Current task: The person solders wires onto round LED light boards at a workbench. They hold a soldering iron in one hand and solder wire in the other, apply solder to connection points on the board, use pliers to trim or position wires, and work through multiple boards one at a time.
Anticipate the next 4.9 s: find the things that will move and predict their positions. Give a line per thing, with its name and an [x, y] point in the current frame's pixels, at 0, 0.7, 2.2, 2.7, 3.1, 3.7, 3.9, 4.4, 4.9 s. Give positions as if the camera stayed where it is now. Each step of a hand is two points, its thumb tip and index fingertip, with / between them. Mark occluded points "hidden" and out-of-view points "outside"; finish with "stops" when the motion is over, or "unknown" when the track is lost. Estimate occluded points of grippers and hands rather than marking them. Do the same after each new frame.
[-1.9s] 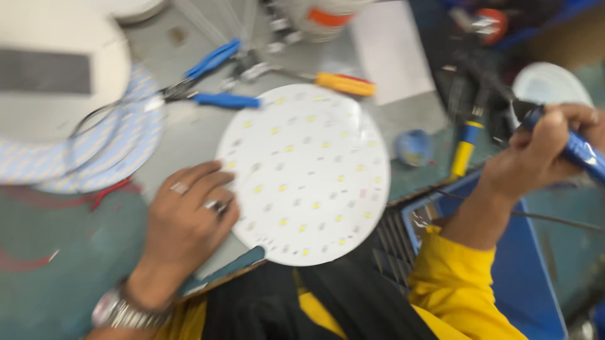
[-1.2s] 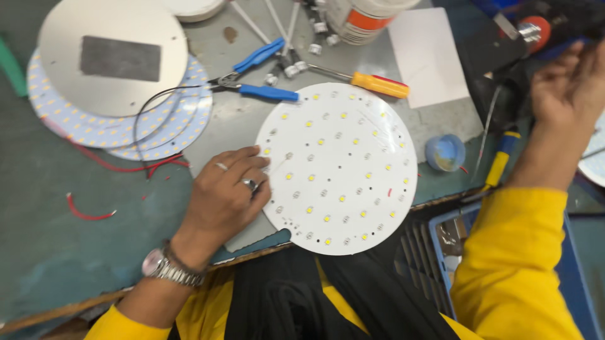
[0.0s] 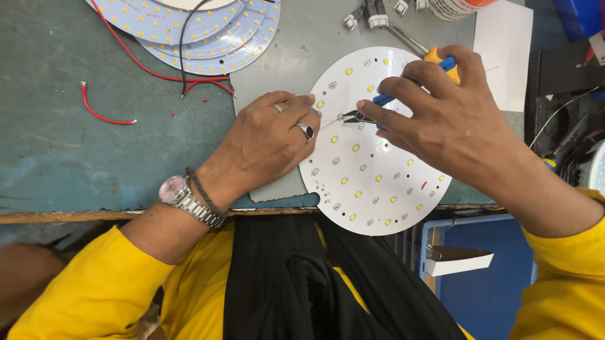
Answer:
blue soldering iron: hidden hidden hidden hidden hidden outside outside [550, 146] [459, 140]
blue-handled wire cutters: [388, 98] [378, 100] [471, 64] stops
white round LED board: [376, 142] [377, 142] [377, 162] [377, 155] [367, 160] [326, 162] [324, 163] [373, 161] [368, 157]
thin silver wire: [328, 124] [328, 125] hidden hidden hidden hidden hidden hidden [326, 95]
left hand: [309, 132]/[310, 124] [310, 133]/[310, 124] [320, 102]/[323, 87] [310, 106]/[311, 97] [296, 116]/[303, 96] [269, 112]/[266, 105] [269, 112]/[269, 102] [308, 109]/[320, 87] [311, 107]/[320, 87]
right hand: [384, 128]/[362, 104] [396, 117]/[360, 105] [345, 195]/[345, 153] [364, 194]/[366, 159] [554, 169]/[576, 161] outside outside [541, 155]/[535, 158] [435, 131]/[475, 123]

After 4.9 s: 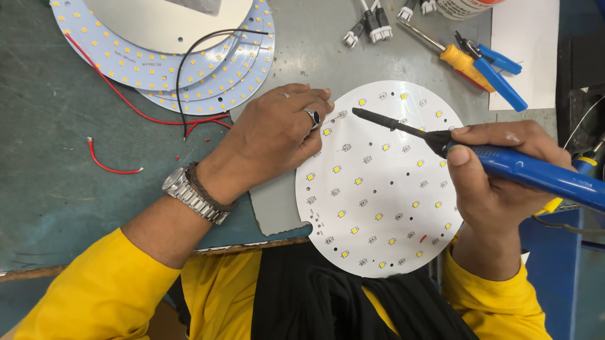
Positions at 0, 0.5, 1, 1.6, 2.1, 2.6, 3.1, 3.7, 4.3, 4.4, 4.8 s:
blue soldering iron: [482, 158] [466, 161] [466, 159] [467, 163] [481, 156] [471, 158] [472, 163] [487, 153] outside outside outside
white round LED board: [382, 179] [381, 178] [381, 178] [381, 178] [382, 178] [382, 179] [383, 179] [382, 179] [375, 185] [367, 188] [345, 186]
left hand: [318, 132]/[325, 111] [317, 132]/[322, 113] [318, 131]/[323, 113] [318, 132]/[324, 112] [318, 132]/[323, 114] [319, 133]/[324, 113] [319, 132]/[326, 112] [317, 133]/[324, 113] [303, 143]/[310, 121] [301, 142]/[301, 129] [280, 135]/[278, 128]
right hand: [454, 149]/[500, 138] [423, 147]/[445, 138] [417, 144]/[426, 135] [414, 147]/[423, 138] [429, 143]/[447, 145] [421, 144]/[433, 137] [415, 147]/[425, 137] [429, 136]/[441, 129] outside outside outside

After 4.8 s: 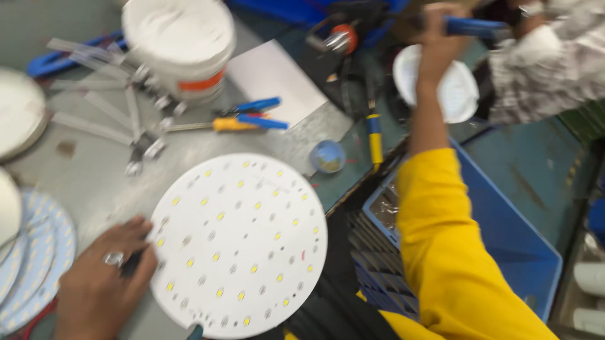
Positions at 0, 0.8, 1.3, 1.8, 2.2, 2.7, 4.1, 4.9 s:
blue-handled wire cutters: [251, 113] [251, 113] [253, 99] [203, 186] [181, 185] [176, 187] [245, 100] [245, 100]
white round LED board: [238, 246] [251, 231] [248, 231] [243, 227] [239, 230] [239, 231] [253, 224] [239, 240]
yellow and red screwdriver: [221, 125] [221, 125] [238, 110] [236, 101] stops
left hand: [148, 251]/[141, 248] [162, 237]/[157, 220] [163, 231]/[160, 215] [164, 225]/[156, 215] [159, 225]/[151, 219] [161, 225]/[152, 219] [161, 232]/[156, 216] [178, 192]/[174, 194]
right hand: [435, 3]/[436, 7] [207, 129]/[188, 115] [260, 121]/[239, 81] [223, 194]/[185, 180] [202, 194]/[165, 187] [194, 191]/[167, 187] [255, 258]/[222, 217] [246, 279]/[222, 227]

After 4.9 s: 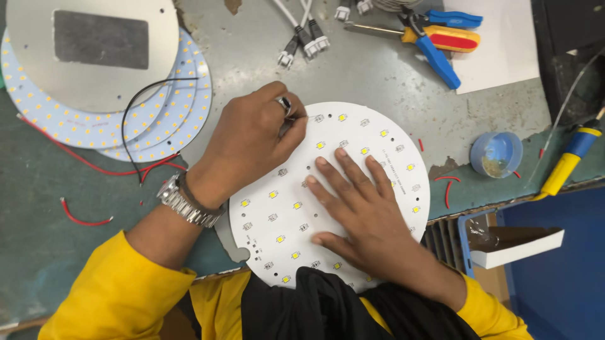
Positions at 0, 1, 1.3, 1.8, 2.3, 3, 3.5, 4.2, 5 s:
white round LED board: [330, 196] [324, 208] stops
small blue flux cup: [496, 154] [380, 162] [379, 160] [379, 162] [390, 159] [396, 175] [401, 175] [459, 110] [459, 110]
thin silver wire: hidden [357, 164] [353, 168] [355, 171] [362, 178] [356, 168] [360, 170] hidden hidden
left hand: [301, 120]/[295, 119] [341, 186]/[336, 181] [335, 190]/[328, 184] [336, 199]/[333, 197] [330, 197]/[332, 196] [340, 173]/[335, 172] [340, 177]/[333, 173] [279, 137]/[280, 127] [290, 144]/[289, 134]
right hand: [321, 241]/[324, 179] [372, 181]/[448, 153] [371, 182]/[439, 157] [372, 181]/[442, 157] [379, 184]/[476, 135] [385, 195]/[495, 144] [391, 199]/[501, 141] [545, 137]/outside unknown

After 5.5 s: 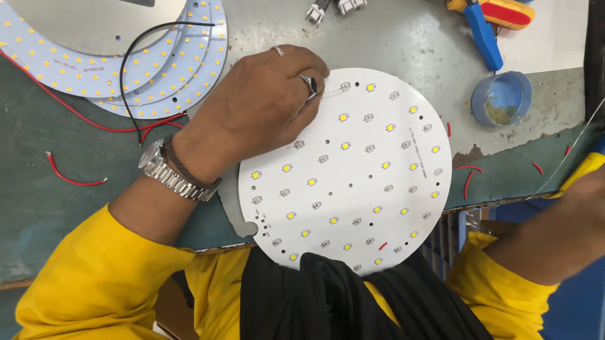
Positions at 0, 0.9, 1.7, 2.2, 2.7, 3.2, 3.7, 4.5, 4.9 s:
blue soldering iron: hidden outside [501, 141] [483, 146] [480, 133] [491, 124] [486, 128] outside outside
white round LED board: [345, 172] [337, 188] [336, 178] [334, 174] [335, 174] [335, 175] [335, 176] [335, 181] [332, 191]
thin silver wire: [332, 93] [331, 92] [338, 88] [338, 88] [337, 89] [337, 89] [335, 89] [322, 95] [315, 98]
left hand: [313, 98]/[306, 95] [310, 101]/[310, 96] [310, 101]/[317, 94] [310, 97]/[316, 91] [308, 98]/[316, 92] [306, 99]/[313, 96] [305, 101]/[310, 99] [301, 108]/[301, 104] [297, 109]/[294, 105]
right hand: outside/[593, 143] outside [458, 134]/[504, 119] [444, 141]/[478, 123] [444, 128]/[479, 111] [460, 127]/[496, 111] [447, 124]/[474, 107] outside outside

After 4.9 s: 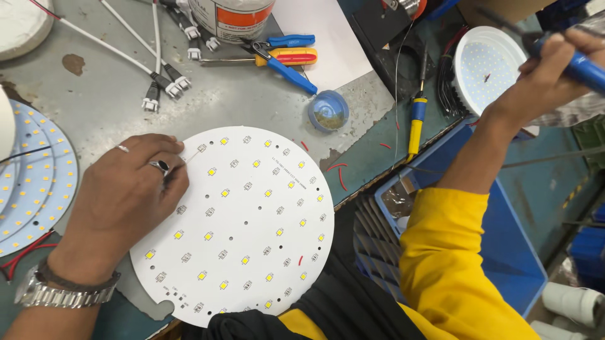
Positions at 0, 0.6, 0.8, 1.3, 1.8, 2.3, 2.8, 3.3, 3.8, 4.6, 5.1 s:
blue soldering iron: [567, 59] [336, 136] [309, 138] [316, 140] [319, 125] [536, 35] [531, 4] hidden hidden hidden hidden
blue-handled wire cutters: [282, 59] [282, 59] [282, 59] [282, 59] [282, 59] [282, 59] [282, 59] [282, 59] [285, 99] [230, 119] [225, 119]
white round LED board: [233, 225] [243, 213] [243, 211] [241, 210] [241, 211] [234, 222] [235, 225] [240, 221] [241, 215] stops
thin silver wire: [192, 156] [204, 146] [206, 144] hidden hidden hidden [196, 155] [199, 154] hidden hidden hidden
left hand: [180, 171]/[175, 169] [189, 161]/[187, 160] [189, 159]/[188, 160] [190, 157]/[189, 157] [190, 156]/[189, 159] [186, 171]/[181, 169] [185, 171]/[179, 169] [192, 169]/[185, 161] [190, 159]/[189, 157] [192, 153]/[194, 150] [191, 153]/[192, 151]
right hand: [562, 46]/[566, 45] [313, 138]/[327, 123] [279, 139]/[295, 118] [282, 144]/[300, 122] [288, 129]/[305, 114] [555, 43]/[533, 57] outside [302, 79]/[299, 22] [294, 108]/[267, 81] [249, 133]/[216, 118] [256, 120]/[217, 119]

